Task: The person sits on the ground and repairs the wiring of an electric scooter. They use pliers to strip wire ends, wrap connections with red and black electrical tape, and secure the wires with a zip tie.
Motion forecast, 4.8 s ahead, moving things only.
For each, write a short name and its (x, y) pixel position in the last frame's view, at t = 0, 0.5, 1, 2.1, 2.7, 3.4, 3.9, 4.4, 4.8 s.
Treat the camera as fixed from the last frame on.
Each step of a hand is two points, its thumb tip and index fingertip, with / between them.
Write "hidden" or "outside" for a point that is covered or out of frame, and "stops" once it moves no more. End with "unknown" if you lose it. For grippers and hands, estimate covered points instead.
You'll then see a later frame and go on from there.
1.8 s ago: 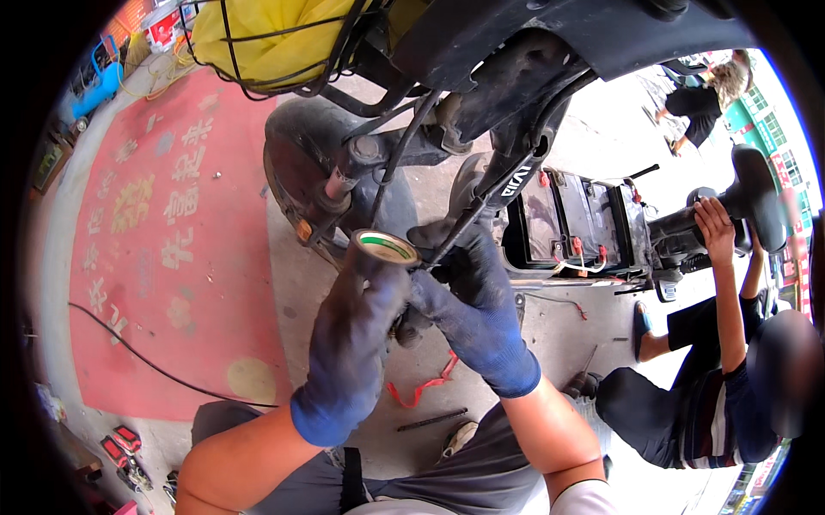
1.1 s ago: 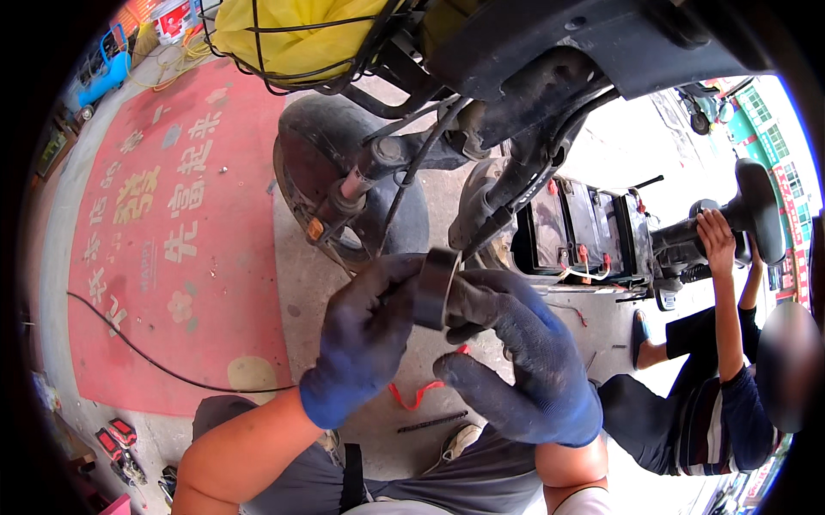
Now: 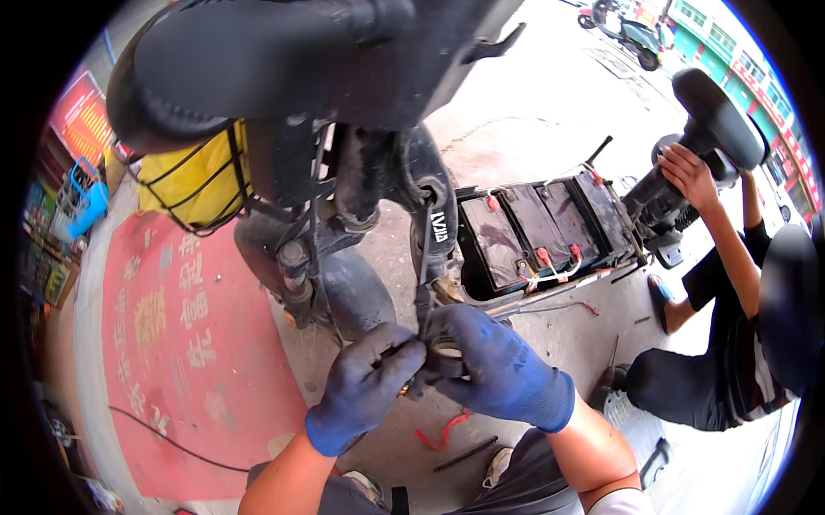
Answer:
roll of black electrical tape: (445, 357) hidden hidden (381, 418) stops
black cable with brass fitting: (187, 449) (196, 454) (192, 467) (354, 455) (370, 391) (371, 378) (347, 389) (257, 469) (242, 462)
worn dark cable with rod end: (424, 277) (445, 294) (408, 222) (595, 295) (591, 299) (593, 303) (620, 289) (636, 298) (626, 294)
left hand: (414, 346)/(420, 351) (430, 323)/(424, 346) (382, 278)/(383, 266) (397, 247)/(379, 240) (418, 227)/(400, 221) (408, 207)/(371, 220) (418, 203)/(400, 228) (393, 222)/(378, 232) (402, 213)/(383, 228)
right hand: (431, 376)/(429, 339) (544, 281)/(544, 269) (403, 423)/(403, 412) (309, 347)/(290, 356) (355, 254)/(327, 284) (466, 264)/(449, 258) (421, 181)/(399, 160) (434, 174)/(419, 210) (439, 173)/(428, 216)

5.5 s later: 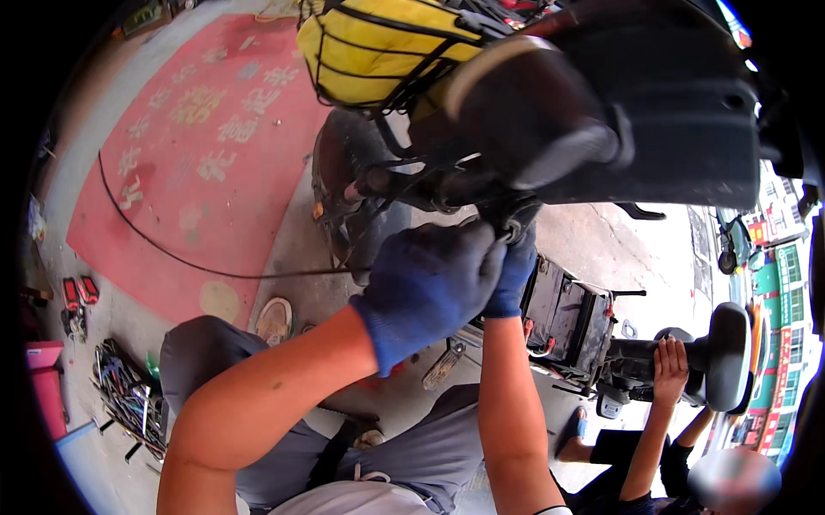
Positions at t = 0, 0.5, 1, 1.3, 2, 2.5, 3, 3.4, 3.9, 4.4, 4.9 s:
black cable with brass fitting: (245, 276) (279, 241) (278, 260) (276, 250) (267, 263) (269, 255) (282, 260) (269, 279) (450, 226) (457, 226) (476, 227)
worn dark cable with rod end: hidden hidden hidden hidden hidden (538, 390) (544, 392) (503, 383) (480, 377) (493, 395) (481, 382)
left hand: (491, 243)/(468, 253) (512, 274)/(500, 268) (504, 268)/(483, 276) (514, 237)/(495, 241) (499, 242)/(478, 238) (487, 221)/(475, 224) (507, 229)/(496, 227) (480, 230)/(470, 213) (448, 230)/(452, 217) (442, 231)/(447, 222) (469, 230)/(467, 232)
right hand: (508, 224)/(507, 211) (486, 225)/(506, 212) (505, 229)/(509, 215) (514, 236)/(503, 225) (524, 226)/(511, 212) (523, 220)/(503, 211) (521, 215)/(491, 215) (464, 353)/(466, 353) (408, 308)/(419, 296) (414, 306)/(425, 293) (417, 310)/(428, 298)

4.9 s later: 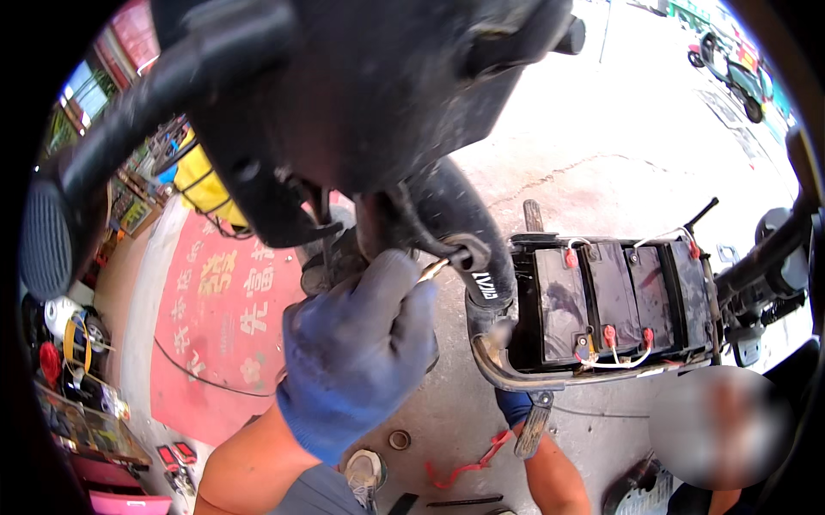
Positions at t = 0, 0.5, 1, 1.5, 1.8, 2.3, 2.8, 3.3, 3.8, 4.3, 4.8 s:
black cable with brass fitting: (423, 276) (264, 371) (421, 297) (406, 277) (256, 402) (296, 379) (434, 267) (346, 275) (356, 262) (398, 230) (308, 261)
worn dark cable with rod end: (599, 415) (617, 423) (615, 429) (590, 416) (633, 423) (630, 426) (625, 427) (619, 418) (607, 437) (612, 449) (599, 455)
left hand: (418, 283)/(412, 289) (437, 286)/(419, 291) (429, 304)/(423, 300) (391, 302)/(396, 303) (435, 285)/(424, 284) (463, 255)/(438, 279) (441, 284)/(426, 279) (330, 310)/(330, 262) (350, 274)/(351, 250) (382, 246)/(386, 238) (283, 308)/(283, 272)
right hand: (499, 373)/(506, 354) (506, 377)/(513, 358) (511, 375)/(517, 359) (467, 381)/(471, 380) (534, 427)/(536, 413) (523, 423)/(526, 411) (534, 417)/(535, 414) (514, 396)/(519, 397) (495, 417)/(495, 410) (499, 441)/(497, 439) (468, 389)/(471, 377)

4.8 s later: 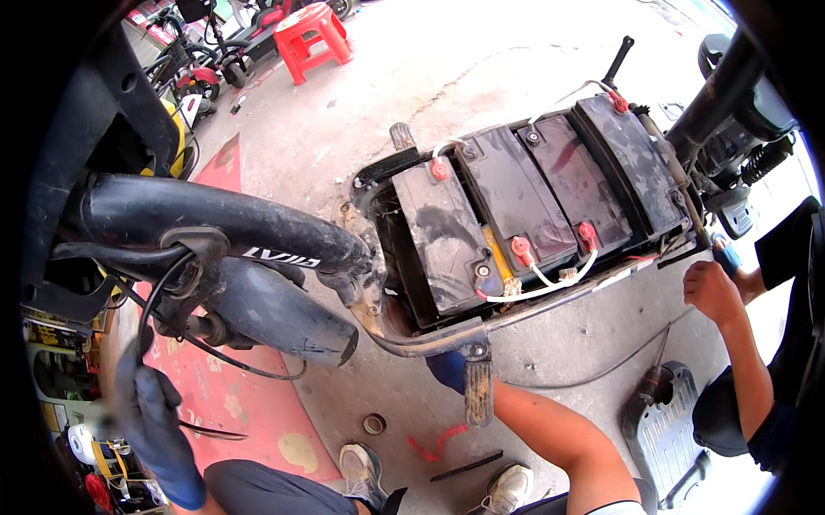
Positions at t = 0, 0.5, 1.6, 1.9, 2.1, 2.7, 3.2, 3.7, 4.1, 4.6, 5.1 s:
black cable with brass fitting: (148, 309) (153, 311) hidden hidden (181, 332) (444, 382) (450, 367) (444, 349) (480, 406) stops
worn dark cable with rod end: (599, 376) (661, 352) (664, 365) (668, 353) (667, 356) (612, 432) (613, 413) (604, 436) (597, 444) (598, 445) (603, 441)
left hand: (138, 362)/(139, 327) (144, 335)/(165, 319) unknown
right hand: (426, 346)/(426, 332) (472, 390)/(470, 384) (546, 443)/(551, 441) (541, 452)/(545, 448) (522, 443)/(531, 429) (504, 481)/(504, 470) (537, 476)/(538, 467) (515, 467)/(523, 458) (515, 465)/(520, 459) (515, 468)/(525, 458) (523, 459)/(531, 454)

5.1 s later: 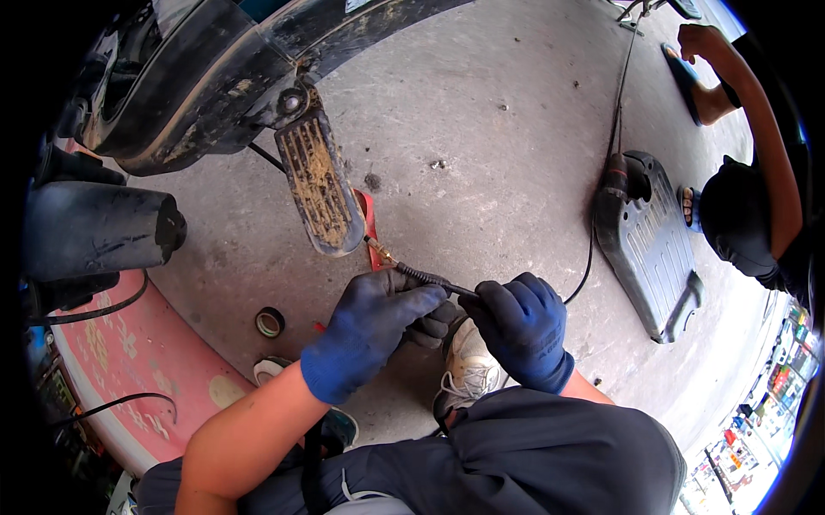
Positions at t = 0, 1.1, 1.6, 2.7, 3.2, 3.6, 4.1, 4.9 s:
black cable with brass fitting: (371, 242) (392, 218) (386, 225) (376, 223) (376, 233) (376, 222) (375, 198) (363, 195)
worn dark cable with rod end: (590, 251) (573, 234) (581, 251) (571, 250) (574, 239) (572, 251) (574, 266) (583, 267)
left hand: (434, 290)/(445, 298) (454, 280)/(468, 267) (423, 268)/(434, 266) (402, 241)/(415, 244) (418, 282)/(417, 251) (421, 287)/(421, 253) (434, 287)/(435, 264) (437, 273)/(440, 278)
right hand: (476, 307)/(484, 295) (492, 329)/(484, 349) (454, 313)/(451, 288) (496, 320)/(485, 324) (518, 286)/(498, 296) (499, 316)/(482, 325) (455, 311)/(444, 323) (448, 299)/(457, 276)

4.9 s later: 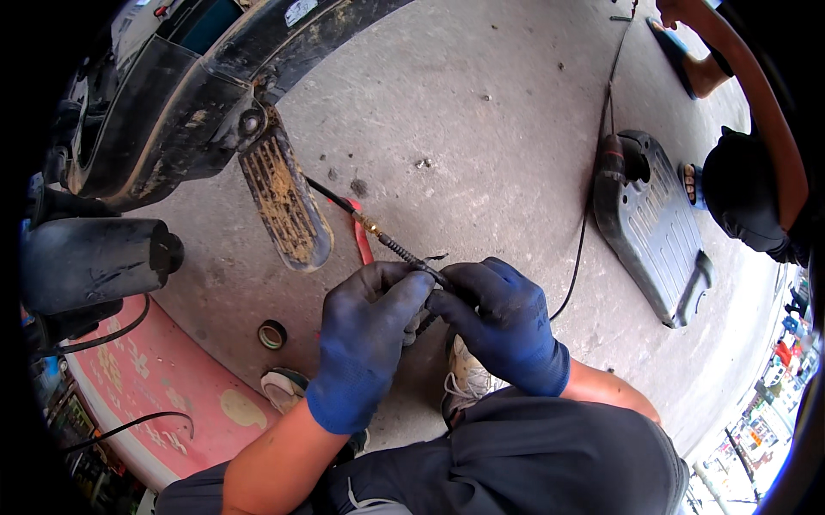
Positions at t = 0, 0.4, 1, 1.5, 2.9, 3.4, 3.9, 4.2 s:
black cable with brass fitting: (342, 203) (339, 205) (345, 196) (345, 220) (368, 192) (366, 198) (366, 182) (372, 190)
worn dark cable with rod end: (579, 257) (574, 251) (576, 244) (574, 234) (573, 233) (571, 227) stops
left hand: (422, 276)/(427, 281) (404, 273)/(416, 279) (415, 275)/(422, 271) (422, 275)/(432, 260) (427, 263)/(433, 233) (422, 260)/(441, 244) (443, 228)/(448, 231) (437, 276)/(443, 223)
right hand: (438, 301)/(446, 277) (431, 304)/(440, 284) (441, 296)/(443, 290) (448, 298)/(443, 329) (454, 292)/(445, 278) (463, 286)/(462, 230) (443, 303)/(438, 294) (453, 301)/(451, 269)

